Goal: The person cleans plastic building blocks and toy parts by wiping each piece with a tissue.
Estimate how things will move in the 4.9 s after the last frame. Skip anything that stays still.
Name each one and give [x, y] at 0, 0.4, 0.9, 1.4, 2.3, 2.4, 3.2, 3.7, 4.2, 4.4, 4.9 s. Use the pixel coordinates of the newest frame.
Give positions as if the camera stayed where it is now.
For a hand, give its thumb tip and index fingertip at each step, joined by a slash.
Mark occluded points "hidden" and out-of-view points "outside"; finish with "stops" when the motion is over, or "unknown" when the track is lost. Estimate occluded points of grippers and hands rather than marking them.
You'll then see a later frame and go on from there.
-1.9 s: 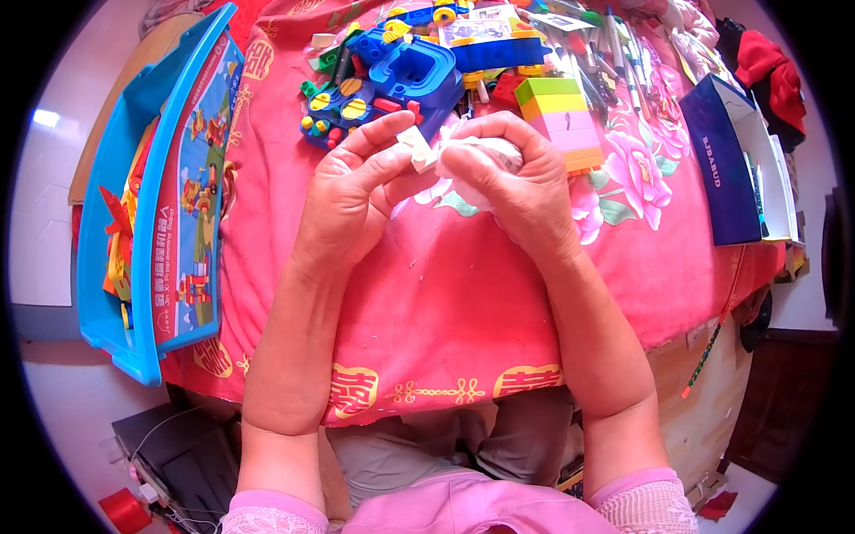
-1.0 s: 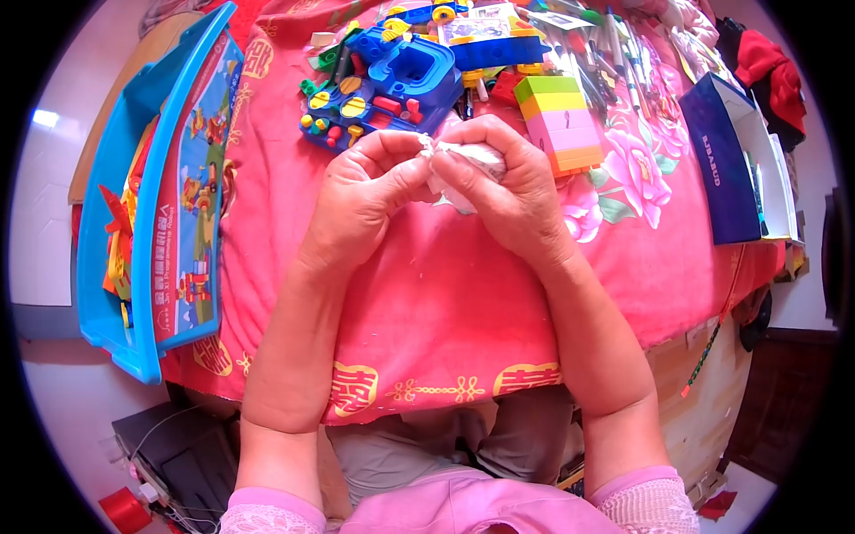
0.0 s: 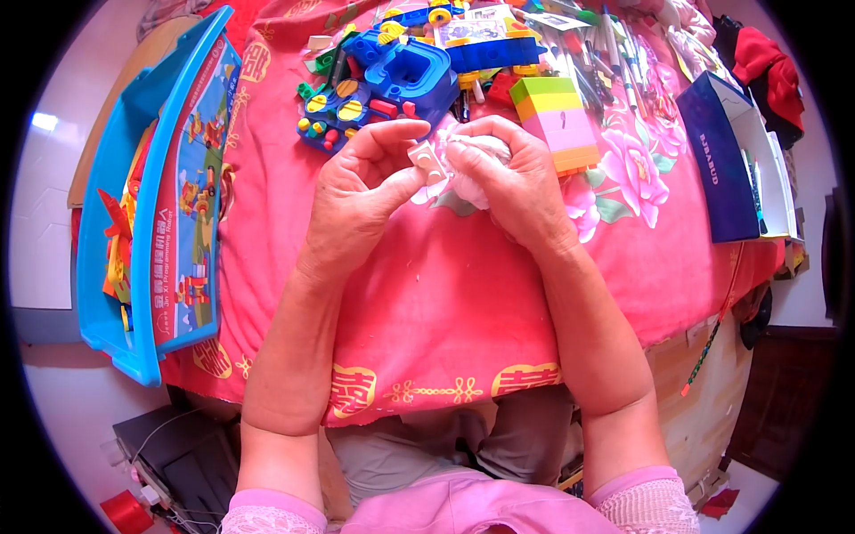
crumpled white tissue: [477, 159] [456, 157] [461, 154] [462, 153] [444, 190] [440, 205] [527, 165] [510, 178] [524, 185] [519, 185] [511, 190]
small white block: [427, 163] [409, 141] [139, 78] hidden hidden hidden hidden hidden hidden hidden hidden
lime green brick: [542, 88] [542, 88] [542, 88] [542, 88] [526, 101] [503, 99] [403, 122] [378, 127] [370, 116] [390, 112] [390, 112]
yellow brick: [549, 104] [549, 104] [549, 104] [549, 104] [534, 121] [510, 119] [431, 128] [410, 141] [423, 134] [417, 141] [363, 136]
pink brick: [556, 121] [556, 121] [556, 121] [556, 121] [550, 141] [528, 137] [454, 130] [435, 149] [448, 141] [444, 148] [388, 141]
joined pink and orange bricks: [566, 148] [566, 148] [566, 148] [566, 148] [574, 168] [557, 161] [486, 133] [467, 159] [480, 154] [476, 157] [459, 164]
left hand: [424, 167]/[421, 128] [403, 148]/[408, 111] [123, 112]/[133, 53] [110, 176]/[102, 157] [537, 120]/[512, 99] [500, 120]/[487, 107] [416, 141]/[400, 113] [396, 136]/[403, 121] [362, 113]/[364, 99] [381, 118]/[362, 90] [371, 128]/[381, 115]
right hand: [455, 146]/[453, 145] [442, 164]/[449, 147] [445, 158]/[452, 147] [456, 160]/[458, 150] [431, 202]/[425, 171] [429, 223]/[429, 202] [500, 113]/[499, 120] [475, 154]/[476, 151] [487, 147]/[482, 150] [481, 152]/[479, 148] [474, 169]/[474, 163]

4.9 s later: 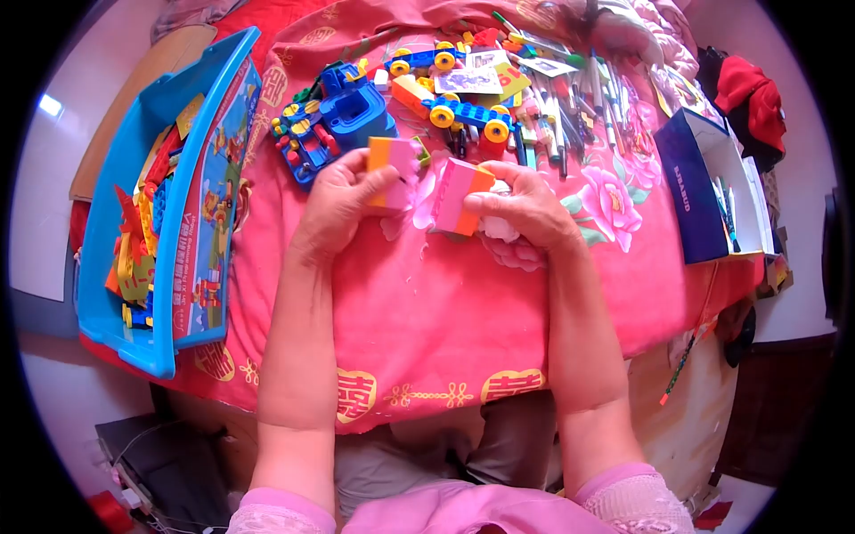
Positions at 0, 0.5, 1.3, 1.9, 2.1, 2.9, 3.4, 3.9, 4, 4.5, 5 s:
crumpled white tissue: [501, 219] [499, 216] [507, 203] [465, 233] [481, 205] [507, 184] [489, 166] [500, 178] [496, 178] [450, 221] [529, 169]
yellow brick: [378, 167] [391, 172] [397, 176] [434, 175] [446, 231] [434, 197] [430, 180] [428, 193] [438, 200] [435, 185] [454, 213]
pink brick: [399, 174] [412, 183] [474, 195] hidden hidden [464, 221] stops
joined pink and orange bricks: [461, 196] [465, 188] [452, 147] stops
left hand: [387, 162]/[393, 150] [402, 172]/[409, 163] [393, 169]/[406, 147] [422, 180]/[435, 175] [442, 186]/[465, 188] [415, 166]/[448, 174] [395, 163]/[439, 156] [409, 156]/[427, 161] [419, 159]/[436, 165] [410, 161]/[437, 167] [467, 215]/[449, 168]
right hand: [471, 200]/[471, 195] [472, 191]/[468, 188] [467, 204]/[470, 190] [421, 230]/[447, 214] [447, 188]/[468, 188] [525, 138]/[510, 143] [485, 170]/[496, 135] [492, 179]/[501, 146] [487, 178]/[500, 146] [444, 226]/[446, 201] [539, 151]/[529, 128]

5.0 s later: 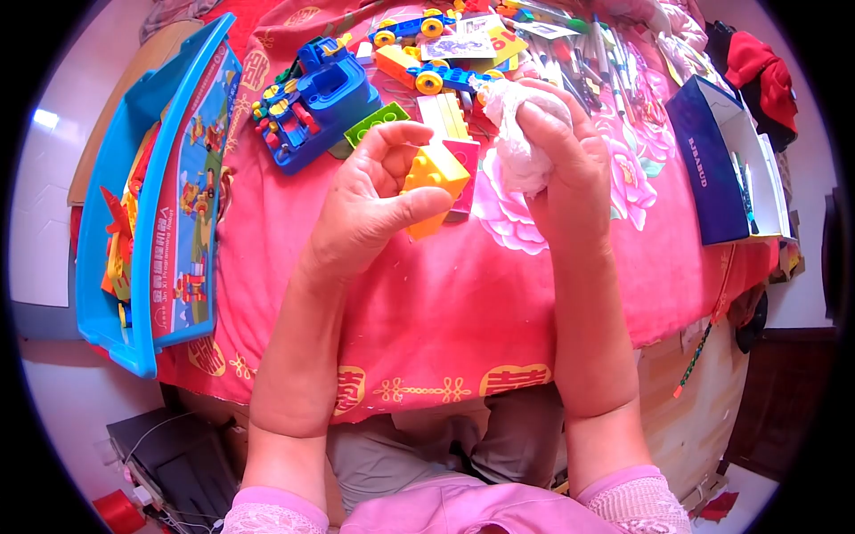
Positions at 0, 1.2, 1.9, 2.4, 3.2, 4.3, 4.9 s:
crumpled white tissue: [524, 131] [459, 167] [424, 215] [472, 157] [498, 140] [430, 209] [449, 196]
yellow brick: [434, 186] [418, 192] [399, 171] [415, 182] [422, 177] [400, 160] [387, 157]
left hand: [449, 188]/[430, 135] [383, 132]/[424, 123] [366, 127]/[404, 124] [400, 135]/[422, 124] [433, 173]/[431, 125] [365, 130]/[406, 120] [373, 123]/[383, 117]
right hand: [534, 108]/[521, 84] [437, 174]/[448, 142] [409, 220]/[404, 190] [446, 158]/[467, 130] [473, 133]/[496, 107] [416, 223]/[409, 190] [424, 210]/[421, 180]

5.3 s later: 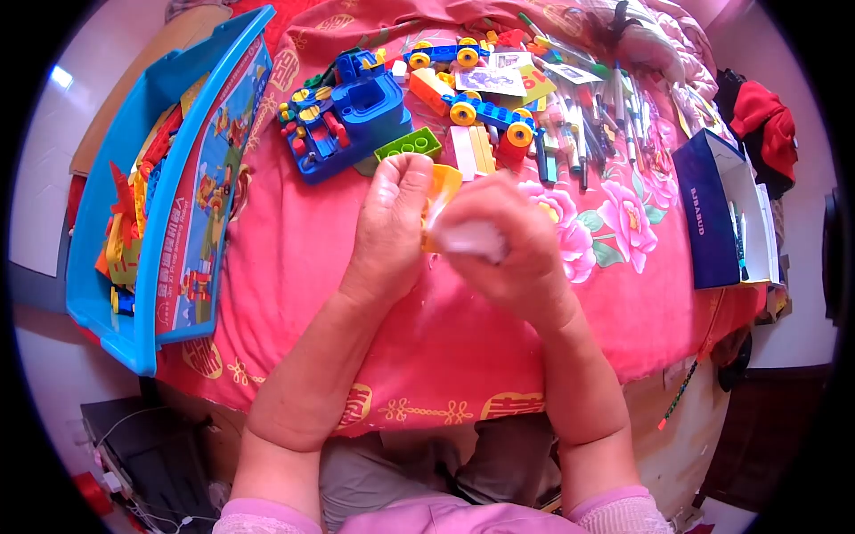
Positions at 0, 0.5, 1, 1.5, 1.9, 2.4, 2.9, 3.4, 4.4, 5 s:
crumpled white tissue: [468, 238] [544, 176] [527, 176] [526, 171] [545, 166] [512, 186] [461, 252] [463, 243] [504, 194] [523, 180]
yellow brick: [441, 200] [419, 178] [286, 70] hidden hidden hidden hidden hidden hidden hidden
pink brick: [485, 211] [485, 211] [485, 211] [485, 211] [466, 195] [460, 192] [457, 185] [464, 176] [450, 194] [461, 197]
left hand: [409, 152]/[430, 159] [430, 161]/[412, 127] [313, 70]/[269, 20] [457, 171]/[436, 133] [473, 184]/[471, 161] [443, 163]/[469, 165] [439, 158]/[464, 161] [435, 157]/[459, 157] [434, 160]/[469, 167] [447, 166]/[470, 171]
right hand: [449, 244]/[450, 216] [535, 159]/[543, 154] [519, 161]/[527, 158] [517, 160]/[526, 153] [544, 150]/[553, 142] [515, 173]/[521, 151] [445, 263]/[448, 233] [447, 254]/[448, 222] [489, 186]/[505, 164] [502, 178]/[525, 154]

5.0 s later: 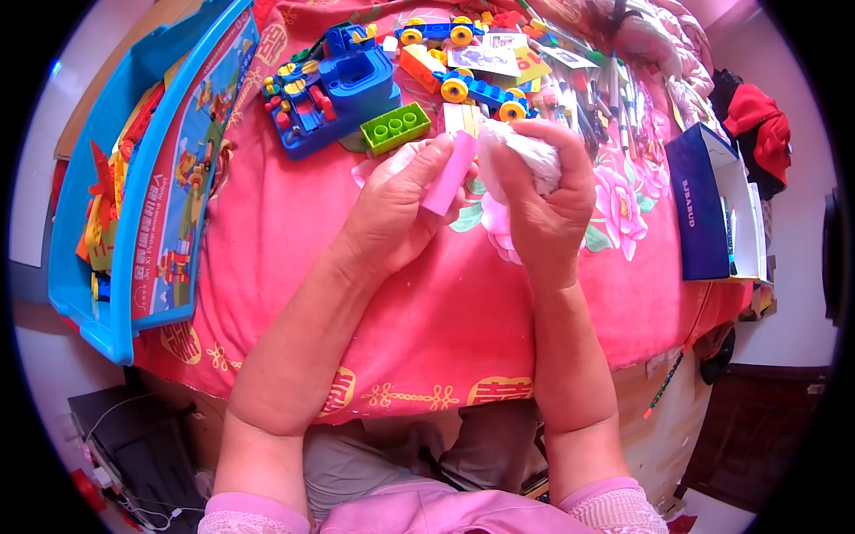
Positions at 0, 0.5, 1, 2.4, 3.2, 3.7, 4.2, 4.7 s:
crumpled white tissue: [517, 158] [477, 198] [457, 211] [505, 173] [496, 171] [501, 170] [446, 191] [469, 177]
pink brick: [450, 174] [432, 158] [429, 162] [450, 188] [441, 174] [438, 174] [418, 155] [409, 156]
left hand: [437, 140]/[461, 146] [408, 125]/[437, 123] [402, 131]/[423, 123] [428, 133]/[466, 137] [410, 132]/[451, 137] [404, 132]/[447, 138] [378, 124]/[429, 124] [366, 119]/[418, 118]
right hand: [496, 155]/[521, 131] [447, 211]/[463, 173] [437, 222]/[443, 186] [487, 165]/[509, 141] [468, 172]/[489, 143] [470, 173]/[492, 138] [434, 209]/[442, 166] [451, 190]/[459, 146]

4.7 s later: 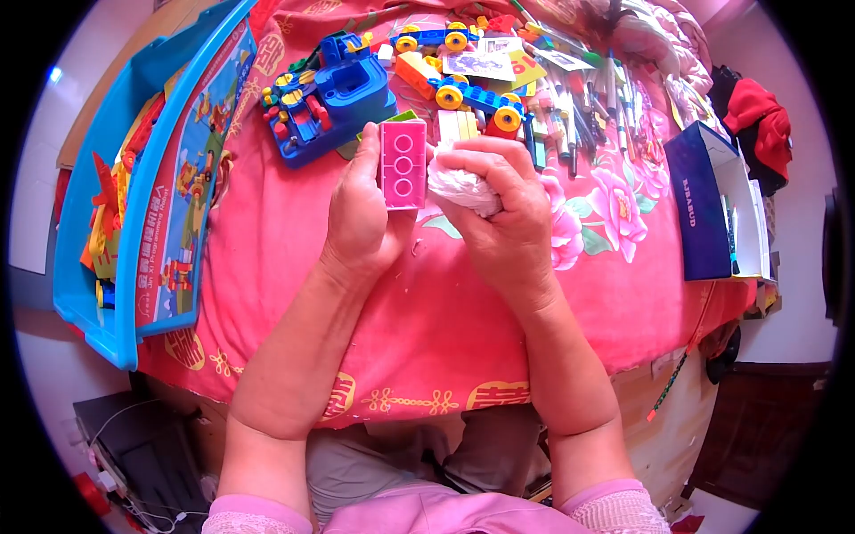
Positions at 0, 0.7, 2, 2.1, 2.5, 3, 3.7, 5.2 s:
crumpled white tissue: [462, 184] [495, 167] [460, 174] [475, 166] [462, 177] [471, 171] [444, 225] [470, 205]
pink brick: [403, 164] [432, 188] [396, 171] [401, 173] [414, 187] [404, 176] [411, 181] [392, 160]
left hand: [360, 129]/[412, 126] [395, 144]/[445, 144] [355, 124]/[419, 120] [354, 122]/[423, 125] [377, 131]/[430, 130] [367, 126]/[424, 129] [374, 127]/[427, 143] [359, 127]/[395, 126]
right hand: [445, 198]/[450, 153] [468, 171]/[486, 140] [439, 195]/[447, 151] [457, 180]/[470, 136] [444, 177]/[455, 160] [454, 176]/[456, 157] [431, 239]/[422, 202] [444, 216]/[445, 187]

